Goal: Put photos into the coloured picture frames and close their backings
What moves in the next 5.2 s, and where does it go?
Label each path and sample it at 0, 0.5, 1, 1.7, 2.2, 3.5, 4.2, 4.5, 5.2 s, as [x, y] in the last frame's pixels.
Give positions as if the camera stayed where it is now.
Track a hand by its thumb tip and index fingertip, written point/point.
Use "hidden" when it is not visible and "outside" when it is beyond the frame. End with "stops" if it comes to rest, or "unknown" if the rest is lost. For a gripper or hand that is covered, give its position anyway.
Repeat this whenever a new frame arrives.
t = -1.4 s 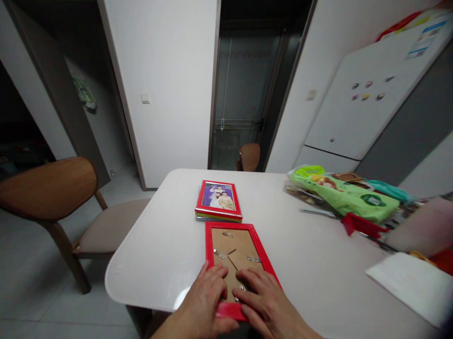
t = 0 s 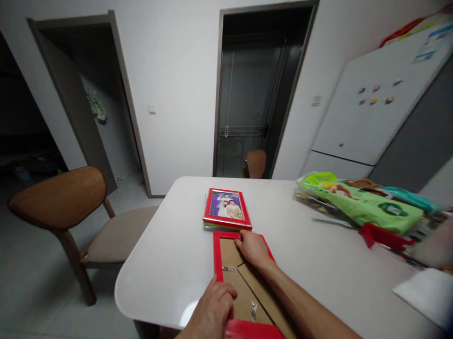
red picture frame with couple photo: [246, 280] [267, 286] [329, 266] [336, 268] [327, 272] stops
red picture frame: [227, 206] [227, 206] [227, 206] [227, 206] [226, 224] [243, 294] stops
brown backing board with stand: hidden hidden hidden hidden hidden [243, 298] [238, 295] [233, 292] [238, 293]
purple wedding photo: [227, 205] [227, 205] [227, 205] [227, 205] [226, 223] hidden hidden hidden hidden
left hand: outside/[236, 321] outside/[280, 325] [327, 302]/[292, 258] [260, 256]/[251, 245] [222, 235]/[222, 230] [226, 301]/[226, 270] [213, 288]/[214, 260] stops
right hand: [238, 238]/[239, 242] [300, 279]/[286, 274] [348, 257]/[344, 245] [282, 236]/[276, 228] [235, 252]/[231, 244] [264, 280]/[255, 274] [220, 269]/[216, 274] [232, 252]/[229, 253] [245, 328]/[237, 331]

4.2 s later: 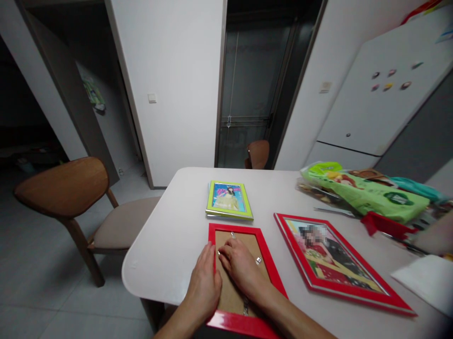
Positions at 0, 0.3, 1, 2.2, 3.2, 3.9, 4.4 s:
red picture frame: [243, 275] [242, 275] [242, 275] [251, 280] [247, 276] [252, 271] [254, 275]
brown backing board with stand: [243, 276] [236, 273] [243, 274] [226, 272] [164, 266] stops
purple wedding photo: hidden hidden hidden [259, 254] [247, 274] [214, 259] [214, 267]
left hand: [216, 271]/[217, 246] [215, 272]/[216, 246] [217, 272]/[217, 246] [208, 247]/[210, 253] [245, 301]/[245, 273] [203, 250]/[196, 222] [189, 265]/[190, 241]
right hand: [222, 254]/[219, 259] [235, 239]/[232, 240] [247, 306]/[240, 309] [258, 269]/[249, 261] [277, 267]/[271, 242] [275, 255]/[276, 241] [272, 257]/[269, 245]

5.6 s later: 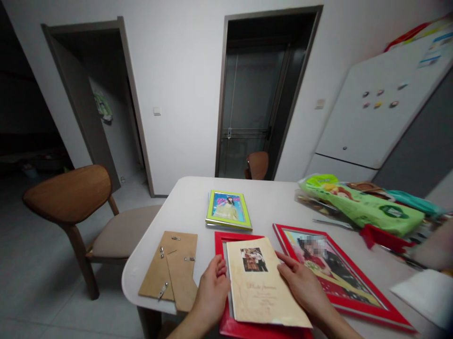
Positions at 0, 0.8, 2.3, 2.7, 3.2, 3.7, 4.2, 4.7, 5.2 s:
red picture frame: [251, 284] [251, 284] [245, 275] [246, 275] [244, 276] [246, 277] [246, 276] [245, 275] [284, 258]
brown backing board with stand: [172, 267] [166, 267] [247, 268] [249, 266] [245, 266] [241, 268] [238, 269] [245, 268] [303, 245]
purple wedding photo: [260, 280] [246, 278] hidden hidden hidden hidden hidden hidden hidden
left hand: [232, 280]/[228, 255] [172, 292]/[173, 264] [251, 332]/[242, 286] outside/[243, 295] [246, 337]/[238, 300] [244, 338]/[237, 299] outside/[236, 305] [250, 333]/[240, 298] unknown
right hand: [274, 263]/[270, 249] [258, 266]/[256, 257] [268, 289]/[260, 275] [268, 268]/[261, 265] [258, 317]/[243, 305] [233, 265]/[224, 260] [236, 243]/[233, 243] [243, 233]/[242, 237] [276, 260]/[264, 253]

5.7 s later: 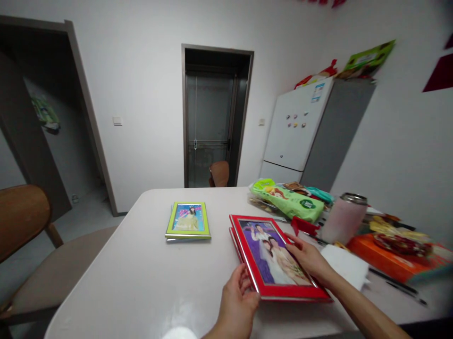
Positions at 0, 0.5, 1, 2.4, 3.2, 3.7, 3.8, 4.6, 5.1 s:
red picture frame: [272, 254] [269, 258] [262, 262] stops
purple wedding photo: [272, 253] [269, 256] [262, 261] stops
lime green picture frame: [189, 219] [189, 219] [187, 222] [193, 302] [190, 298] [189, 297] [190, 299] [189, 296] [187, 296]
light brown backing board with stand: hidden hidden hidden [183, 300] [179, 298] [178, 299] [177, 302] [180, 294] [176, 294]
left hand: [264, 292]/[253, 261] [250, 279]/[240, 251] [177, 248]/[176, 247] outside/[224, 333] [162, 308]/[165, 274] [160, 308]/[164, 271] [160, 308]/[164, 271] [162, 308]/[166, 271] [165, 301]/[167, 272]
right hand: [284, 244]/[281, 234] [276, 238]/[272, 231] [188, 241]/[183, 236] [218, 286]/[214, 267] [190, 264]/[186, 263] [180, 263]/[177, 261] [175, 276]/[172, 269] [189, 330]/[183, 333] [195, 301]/[186, 284]

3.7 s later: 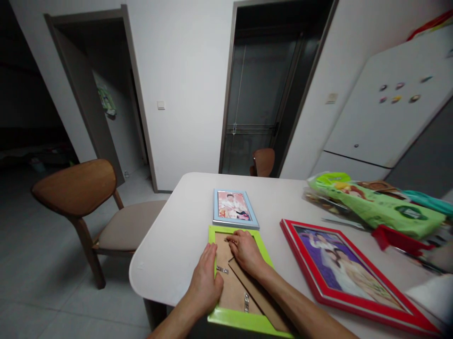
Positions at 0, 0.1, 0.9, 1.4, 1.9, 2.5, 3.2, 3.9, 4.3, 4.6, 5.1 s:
lime green picture frame: [243, 277] [245, 279] [245, 276] [246, 277] [253, 282] [261, 273] [254, 278] stops
light brown backing board with stand: [242, 277] [242, 279] [244, 273] [243, 272] [209, 260] [182, 262] stops
blue photo of woman in gown: hidden hidden hidden hidden [250, 275] [255, 266] [208, 265] [213, 266] [221, 250] [260, 269] [256, 271]
left hand: [214, 277]/[216, 246] [215, 277]/[216, 247] [216, 278]/[218, 247] [220, 273]/[220, 248] [196, 246]/[198, 243] [221, 247]/[214, 230] [189, 257]/[191, 237] [208, 309]/[219, 267] [213, 256]/[213, 241] [228, 269]/[223, 249] [242, 315]/[235, 272]
right hand: [231, 243]/[226, 240] [228, 254]/[224, 247] [248, 306]/[242, 306] [252, 282]/[239, 264] [260, 261]/[261, 245] [275, 252]/[276, 228] [277, 260]/[276, 246] [228, 254]/[223, 247] [241, 245]/[231, 245] [270, 245]/[259, 239] [266, 247]/[257, 244]

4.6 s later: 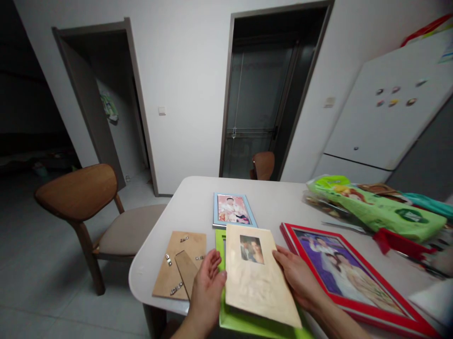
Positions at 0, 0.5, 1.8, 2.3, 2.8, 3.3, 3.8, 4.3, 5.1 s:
lime green picture frame: [253, 283] [253, 283] [253, 283] [253, 283] [249, 274] [250, 274] [246, 273] stops
light brown backing board with stand: [182, 266] [182, 266] [178, 269] [246, 275] [250, 271] [250, 272] [245, 271] [243, 275] [243, 269]
left hand: [226, 273]/[222, 253] [241, 320]/[234, 277] [172, 306]/[177, 272] [249, 325]/[243, 279] [255, 338]/[244, 292] outside/[241, 293] outside/[240, 300] outside/[240, 298] outside/[241, 304]
right hand: [268, 249]/[258, 243] [265, 251]/[256, 247] [196, 293]/[188, 263] [276, 305]/[260, 281] [267, 271]/[258, 261] [267, 268]/[260, 265] [235, 237]/[235, 241] [233, 248]/[232, 252] [255, 297]/[240, 299]

